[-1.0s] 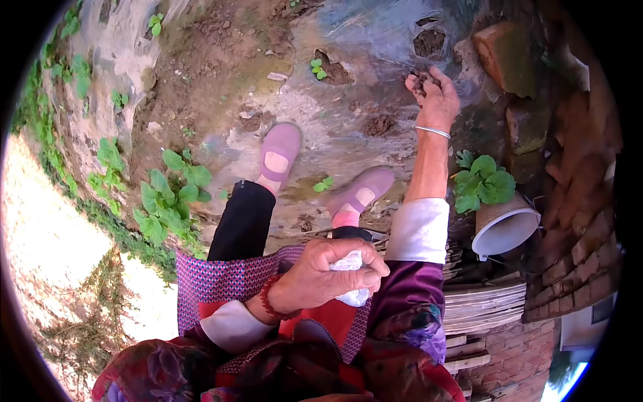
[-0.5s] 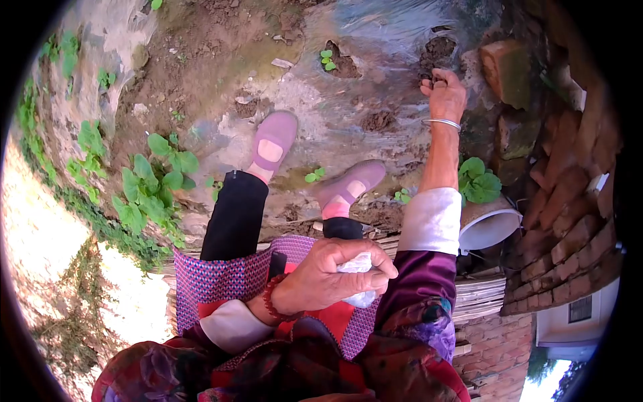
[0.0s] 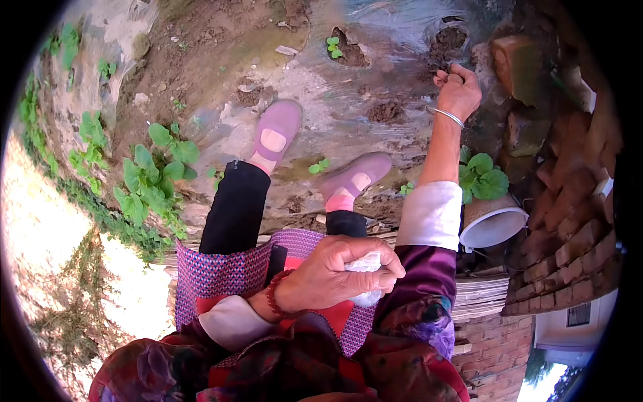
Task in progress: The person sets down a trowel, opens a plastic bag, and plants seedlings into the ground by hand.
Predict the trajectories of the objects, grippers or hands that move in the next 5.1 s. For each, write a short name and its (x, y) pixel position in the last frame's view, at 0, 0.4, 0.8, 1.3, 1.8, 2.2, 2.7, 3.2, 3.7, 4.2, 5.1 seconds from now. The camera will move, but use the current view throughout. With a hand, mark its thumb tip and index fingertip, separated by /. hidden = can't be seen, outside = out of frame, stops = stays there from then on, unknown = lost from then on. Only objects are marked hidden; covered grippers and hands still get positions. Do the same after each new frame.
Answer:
crumpled white plastic bag: (365, 276) (372, 276) (378, 273) (393, 279) (412, 269) (408, 263) (401, 258) (387, 269) (351, 270) (317, 265) (281, 265)
left hand: (392, 281)/(396, 274) (398, 283)/(401, 275) (401, 277)/(404, 271) (403, 286)/(406, 278) (415, 276)/(411, 269) (412, 271)/(409, 265) (407, 267)/(405, 259) (405, 277)/(407, 269) (378, 279)/(385, 268) (345, 276)/(355, 264) (300, 274)/(317, 261)
right hand: (452, 74)/(448, 66) (391, 73)/(390, 64) (357, 71)/(362, 60) (410, 208)/(413, 208) (404, 203)/(407, 207) (394, 196)/(398, 207) (407, 201)/(396, 210) (420, 199)/(421, 197) (360, 77)/(363, 67) (352, 55)/(354, 48) (347, 56)/(341, 47)

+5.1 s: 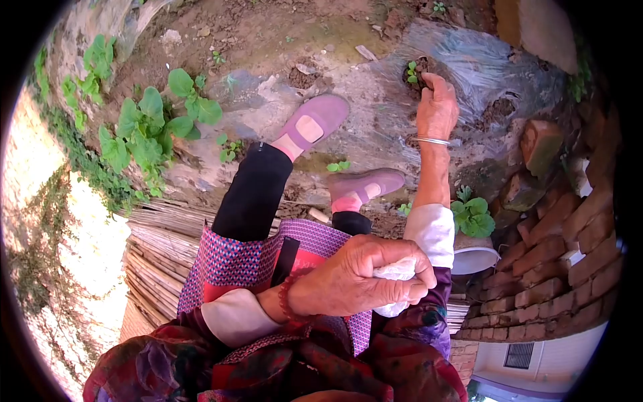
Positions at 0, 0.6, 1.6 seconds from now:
crumpled white plastic bag: (394, 282) (392, 283) (416, 285)
right hand: (426, 89)/(424, 78) (418, 97)/(421, 89) (438, 161)/(443, 161)

